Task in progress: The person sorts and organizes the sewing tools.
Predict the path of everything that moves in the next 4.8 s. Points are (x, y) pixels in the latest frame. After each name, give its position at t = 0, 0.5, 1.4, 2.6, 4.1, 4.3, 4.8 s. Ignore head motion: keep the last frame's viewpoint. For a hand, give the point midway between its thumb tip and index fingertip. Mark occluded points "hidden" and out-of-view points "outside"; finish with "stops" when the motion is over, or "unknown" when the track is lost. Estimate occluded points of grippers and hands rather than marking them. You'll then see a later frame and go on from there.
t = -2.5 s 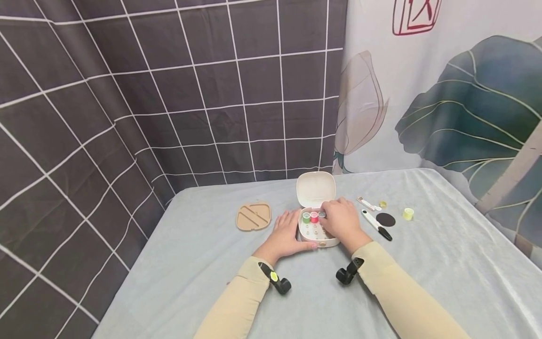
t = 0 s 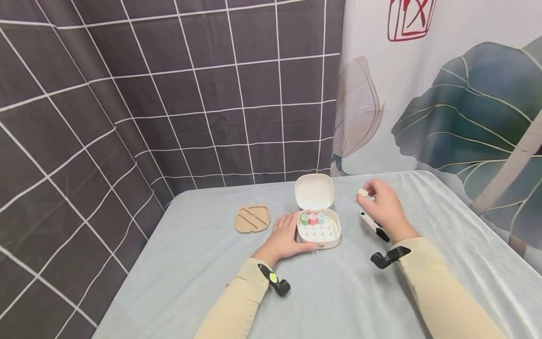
yellow thread spool: (362, 193) (339, 204) (330, 217) stops
right hand: (368, 194) (342, 203) (332, 218) (332, 216) (331, 229) stops

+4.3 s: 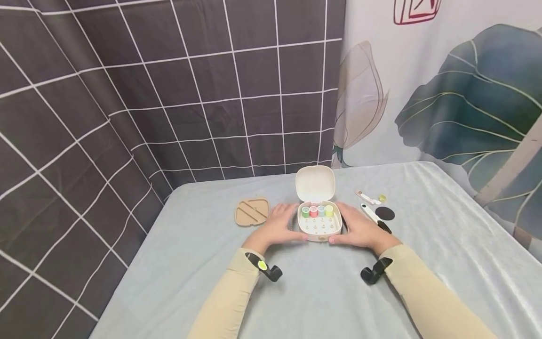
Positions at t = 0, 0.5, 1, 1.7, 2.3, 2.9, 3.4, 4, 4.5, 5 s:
tan divided tray: (252, 212) (259, 211) (260, 213) (274, 211) (297, 214) (324, 218) (327, 220) (329, 221) (326, 219) (319, 218)
left hand: (306, 220) (261, 204) (262, 219) (275, 215) (299, 218) (324, 220) (329, 224) (330, 225) (330, 218) (314, 215)

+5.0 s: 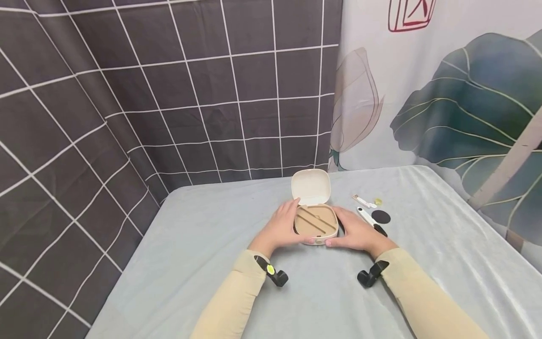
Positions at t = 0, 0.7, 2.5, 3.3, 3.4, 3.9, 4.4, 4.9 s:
white and black thread snips: (371, 220) (371, 220) (344, 210) (326, 220) (325, 220) (320, 220) (315, 217) (312, 217)
right hand: (329, 225) (338, 224) (352, 215) (335, 225) (334, 226) (330, 228) (321, 223) (319, 223)

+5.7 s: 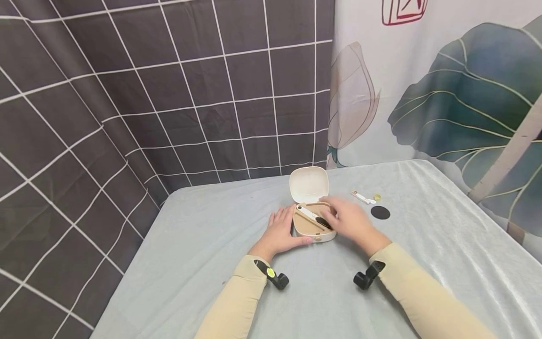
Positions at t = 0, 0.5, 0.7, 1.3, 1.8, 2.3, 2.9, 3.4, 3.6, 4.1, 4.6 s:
round black needle case: (380, 213) (380, 213) (380, 213) (375, 210) (366, 198) (337, 196) (320, 206) (320, 208) stops
right hand: (324, 206) (377, 188) (380, 198) (381, 217) (371, 202) (340, 199) (323, 209) (323, 211) (322, 211) (342, 187) (366, 191)

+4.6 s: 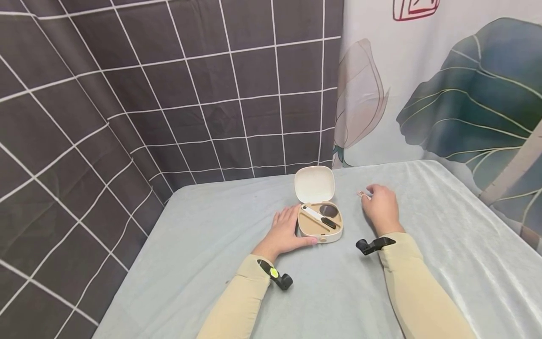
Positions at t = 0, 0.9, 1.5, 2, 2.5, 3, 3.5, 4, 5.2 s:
white seam ripper: (363, 195) (361, 194) (342, 190) (319, 199) (307, 214) (305, 217) (306, 214) (311, 220) (311, 220)
right hand: (373, 192) (367, 194) (347, 190) (324, 201) (312, 216) (312, 222) (311, 213) (374, 184) (389, 196)

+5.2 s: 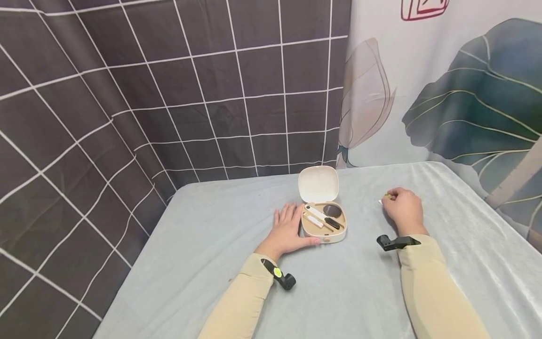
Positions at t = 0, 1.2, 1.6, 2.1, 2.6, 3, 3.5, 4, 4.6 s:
gold thimble ring: (389, 197) (338, 208) (326, 219) (325, 228) stops
right hand: (393, 197) (346, 209) (336, 222) (335, 229) (334, 231) (332, 231) (353, 191) (388, 191) (387, 203)

